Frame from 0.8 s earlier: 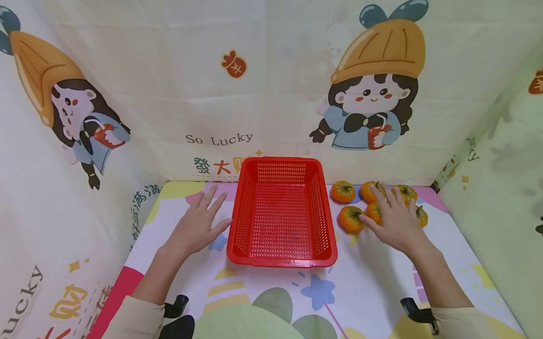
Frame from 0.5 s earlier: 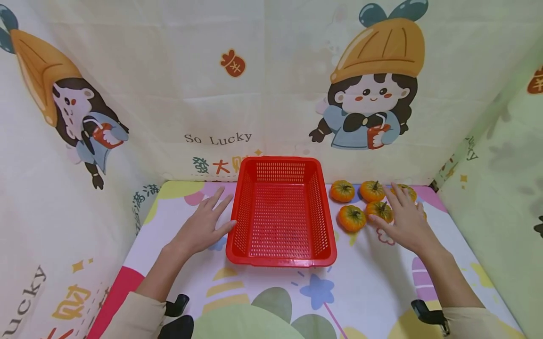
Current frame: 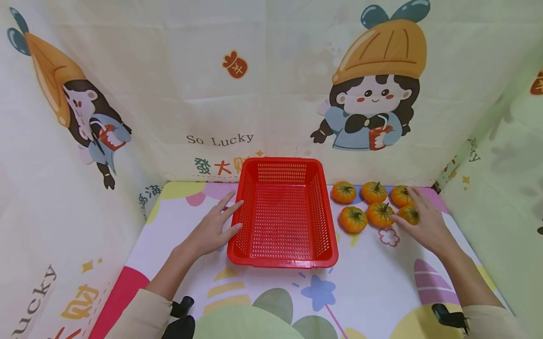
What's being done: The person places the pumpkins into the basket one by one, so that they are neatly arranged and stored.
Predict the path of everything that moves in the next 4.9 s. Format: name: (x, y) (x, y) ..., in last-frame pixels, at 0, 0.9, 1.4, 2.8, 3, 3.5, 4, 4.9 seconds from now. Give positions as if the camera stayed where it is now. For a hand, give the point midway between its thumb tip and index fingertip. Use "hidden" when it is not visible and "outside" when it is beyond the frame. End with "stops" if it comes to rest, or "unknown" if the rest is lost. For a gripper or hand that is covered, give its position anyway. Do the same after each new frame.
small orange pumpkin: (410, 216) (410, 216) (412, 218) (420, 214) (420, 210) (406, 198) (375, 186) (320, 170)
right hand: (403, 202) (425, 207) (420, 213) (425, 213) (424, 209) (408, 197) (377, 184) (320, 169)

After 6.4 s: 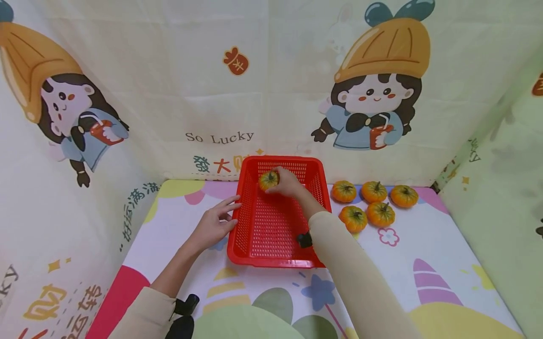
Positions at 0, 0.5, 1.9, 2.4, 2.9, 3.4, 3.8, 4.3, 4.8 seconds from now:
right hand: (268, 181) (266, 186) (281, 173) (296, 173) (333, 179) (380, 180) (405, 184) (411, 190) (409, 193)

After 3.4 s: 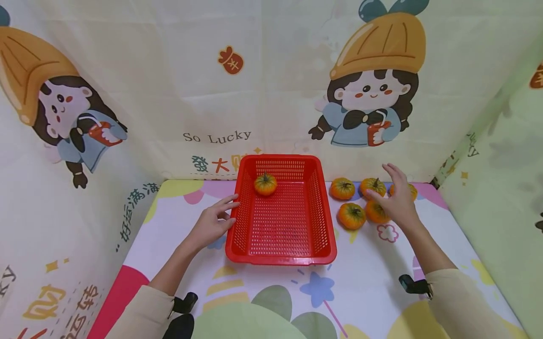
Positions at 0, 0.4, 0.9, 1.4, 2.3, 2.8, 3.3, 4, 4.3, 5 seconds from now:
small orange pumpkin: (405, 193) (405, 193) (402, 193) (402, 192) (411, 185) (395, 177) (369, 173) (329, 172) (314, 171) (298, 169)
right hand: (378, 177) (403, 180) (410, 186) (408, 189) (418, 182) (400, 174) (372, 171) (330, 170) (314, 170) (298, 169)

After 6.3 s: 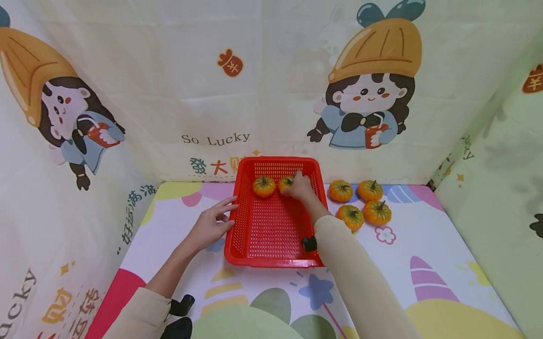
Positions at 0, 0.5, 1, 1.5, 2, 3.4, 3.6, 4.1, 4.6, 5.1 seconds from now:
small orange pumpkin: (377, 213) (377, 213) (377, 213) (377, 213) (377, 213) (377, 213) (379, 214) (378, 213) (388, 208) (379, 195)
right hand: (288, 183) (288, 184) (289, 181) (295, 166) (319, 160) (382, 209) (382, 212) (381, 212) (391, 206) (381, 193)

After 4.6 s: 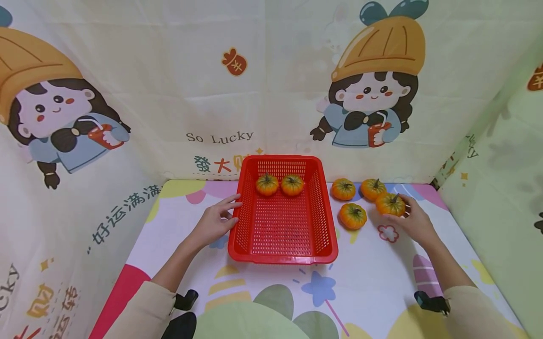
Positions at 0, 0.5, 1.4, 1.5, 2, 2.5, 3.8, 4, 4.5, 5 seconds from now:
small orange pumpkin: (390, 205) (381, 192) (311, 179) (304, 180) (278, 187) (268, 200) (268, 206) stops
right hand: (394, 205) (383, 191) (312, 181) (305, 180) (277, 188) (266, 201) (266, 205) (267, 205) (273, 200) (298, 189)

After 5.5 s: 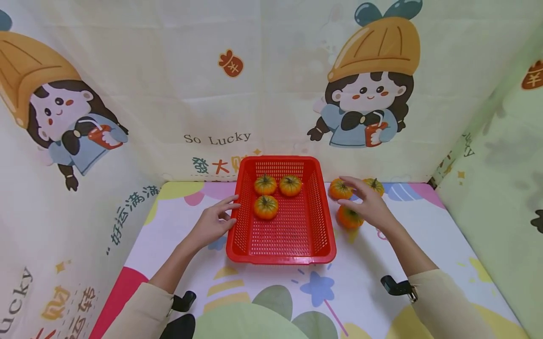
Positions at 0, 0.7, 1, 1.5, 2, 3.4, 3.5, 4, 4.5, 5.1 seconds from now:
small orange pumpkin: (372, 187) (372, 187) (372, 187) (371, 188) (372, 189) (329, 183) (324, 185) (301, 192) (291, 199) (288, 208)
right hand: (340, 190) (379, 185) (379, 185) (376, 186) (377, 186) (332, 184) (326, 185) (301, 193) (291, 200) (287, 209)

